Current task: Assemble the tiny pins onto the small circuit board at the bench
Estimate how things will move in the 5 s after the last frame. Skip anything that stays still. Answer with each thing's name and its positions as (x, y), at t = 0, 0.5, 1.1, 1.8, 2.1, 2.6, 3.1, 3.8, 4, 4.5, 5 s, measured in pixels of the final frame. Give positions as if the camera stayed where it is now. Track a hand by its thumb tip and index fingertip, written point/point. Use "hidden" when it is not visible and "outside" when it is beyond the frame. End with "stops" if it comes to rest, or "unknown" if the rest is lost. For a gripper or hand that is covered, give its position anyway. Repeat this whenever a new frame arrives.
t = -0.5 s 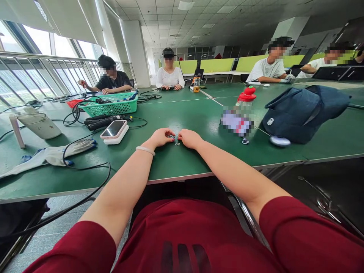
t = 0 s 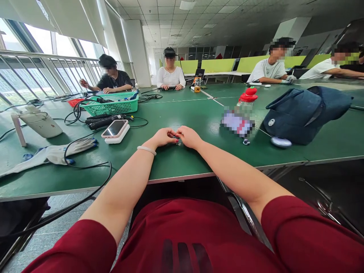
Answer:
right hand: (177, 135)/(177, 137) (175, 137)/(176, 138) (179, 146)/(179, 144) (178, 141)/(179, 143) (177, 143)/(179, 143) (178, 138)/(178, 139) (176, 137)/(176, 138) (177, 136)/(174, 136) (177, 136)/(173, 135) stops

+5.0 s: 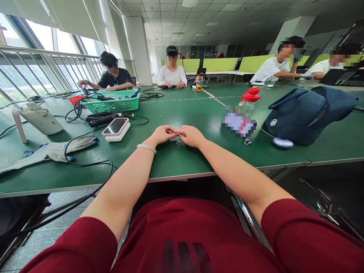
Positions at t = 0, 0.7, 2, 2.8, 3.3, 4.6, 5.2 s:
right hand: (178, 135)/(173, 132) (180, 132)/(177, 133) (180, 133)/(179, 135) (179, 133)/(177, 130) (178, 141)/(179, 142) (183, 138)/(182, 140) (179, 133)/(177, 135)

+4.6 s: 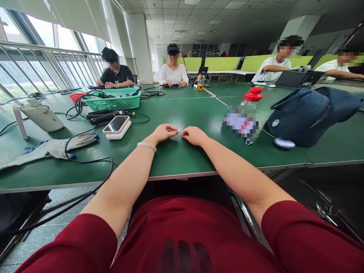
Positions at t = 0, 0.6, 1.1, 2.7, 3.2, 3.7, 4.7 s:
right hand: (183, 137)/(182, 139) (180, 131)/(178, 134) (180, 130)/(178, 132) (179, 133)/(181, 137) (179, 135)/(180, 138) (179, 136)/(180, 139) (177, 138)/(180, 140)

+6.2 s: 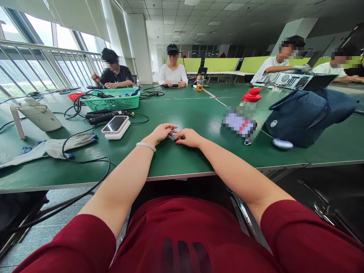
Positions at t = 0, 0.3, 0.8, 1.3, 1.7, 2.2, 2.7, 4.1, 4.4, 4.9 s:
left hand: (173, 131)/(177, 129) (171, 129)/(176, 129) (176, 132)/(178, 128) (178, 135)/(180, 129) (180, 135)/(179, 129) (179, 135)/(180, 129) (179, 137)/(180, 129) (173, 133)/(175, 128) stops
right hand: (176, 143)/(174, 141) (177, 137)/(177, 139) (181, 134)/(177, 133) (179, 130)/(181, 134) stops

